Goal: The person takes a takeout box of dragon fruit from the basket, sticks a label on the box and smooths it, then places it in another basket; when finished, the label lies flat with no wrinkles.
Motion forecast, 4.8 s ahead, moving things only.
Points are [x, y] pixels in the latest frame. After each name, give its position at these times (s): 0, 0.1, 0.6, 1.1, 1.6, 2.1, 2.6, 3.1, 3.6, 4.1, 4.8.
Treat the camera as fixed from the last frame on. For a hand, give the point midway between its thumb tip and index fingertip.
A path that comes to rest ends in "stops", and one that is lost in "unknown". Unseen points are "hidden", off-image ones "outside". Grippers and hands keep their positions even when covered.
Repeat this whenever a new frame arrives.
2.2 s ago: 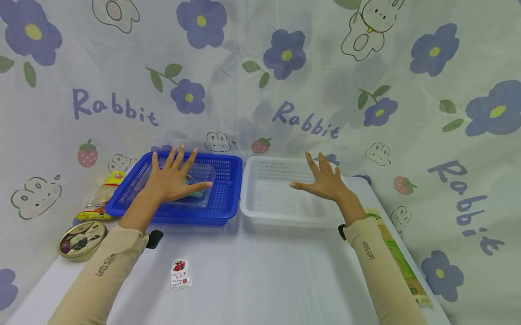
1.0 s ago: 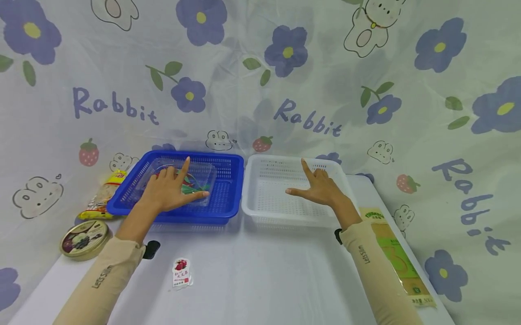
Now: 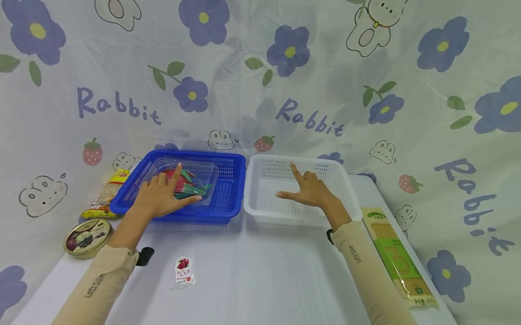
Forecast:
left hand: [181, 182] [181, 182] [176, 186] [170, 188] [166, 191] [159, 192] [148, 195] [138, 196] [128, 199] [123, 203] [123, 204]
right hand: [281, 178] [280, 179] [278, 179] [272, 181] [264, 181] [260, 182] [255, 183] [252, 183] [251, 182] [250, 182] [237, 183]

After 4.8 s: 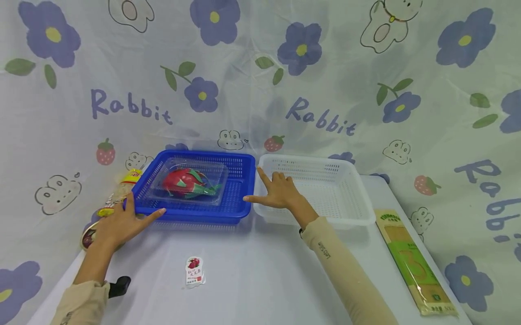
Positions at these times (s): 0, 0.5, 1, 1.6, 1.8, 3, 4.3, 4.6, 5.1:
right hand: [247, 183] [233, 185] [222, 185] [212, 185] [210, 185] [207, 190] [206, 185] [205, 185] [204, 178]

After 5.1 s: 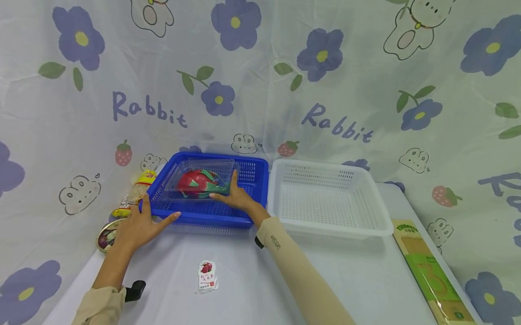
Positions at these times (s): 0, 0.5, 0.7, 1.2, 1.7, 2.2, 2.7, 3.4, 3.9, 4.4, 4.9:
right hand: [218, 182] [216, 180] [214, 180] [217, 179] [217, 180] [217, 179] [219, 178] [223, 175] [226, 175] stops

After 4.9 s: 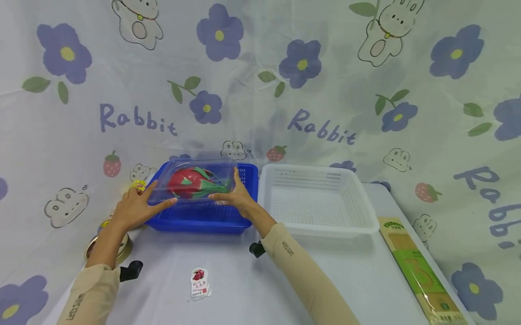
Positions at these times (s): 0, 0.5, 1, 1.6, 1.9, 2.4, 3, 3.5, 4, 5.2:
clear plastic box of dragon fruit: [194, 181] [193, 182] [193, 182] [194, 182] [198, 183] [206, 186] [212, 186] [218, 188] [225, 195] [237, 211]
left hand: [155, 192] [156, 189] [157, 185] [159, 186] [162, 185] [167, 188] [174, 191] [177, 194] [184, 201] [200, 215]
right hand: [217, 181] [218, 182] [218, 182] [221, 183] [225, 184] [233, 187] [241, 190] [247, 192] [254, 199] [267, 214]

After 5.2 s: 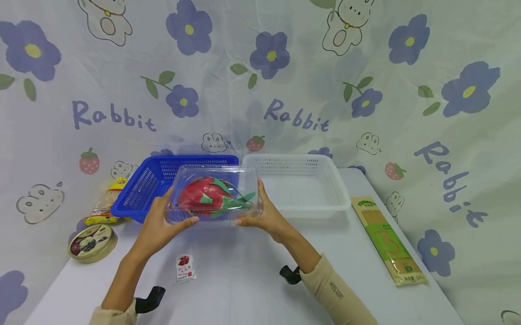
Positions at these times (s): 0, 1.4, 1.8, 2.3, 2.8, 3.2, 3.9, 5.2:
clear plastic box of dragon fruit: [212, 196] [221, 213] [223, 217] [226, 224] [228, 231] [231, 234] [236, 239] [240, 246]
left hand: [177, 202] [184, 221] [185, 227] [187, 234] [190, 242] [193, 244] [199, 250] [205, 257]
right hand: [241, 198] [250, 216] [251, 221] [256, 229] [260, 235] [262, 238] [266, 242] [268, 250]

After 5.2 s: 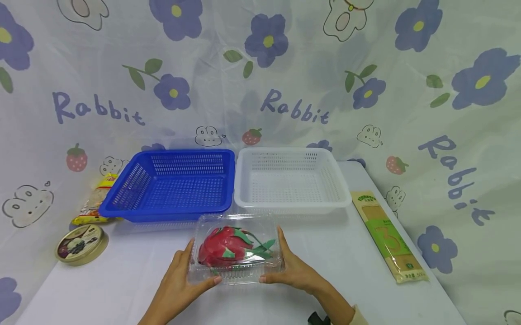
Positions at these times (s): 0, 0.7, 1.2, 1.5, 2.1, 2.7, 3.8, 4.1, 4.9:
white dragon fruit label sticker: [178, 268] [178, 268] [178, 268] [178, 268] [178, 268] [178, 268] [179, 261] [171, 256] [232, 245]
left hand: [199, 260] [203, 260] [205, 261] [205, 262] [162, 276] [167, 284] [166, 281] [162, 274] [225, 275]
right hand: [266, 252] [268, 250] [269, 251] [270, 252] [272, 253] [274, 253] [278, 247] [283, 235] [222, 260]

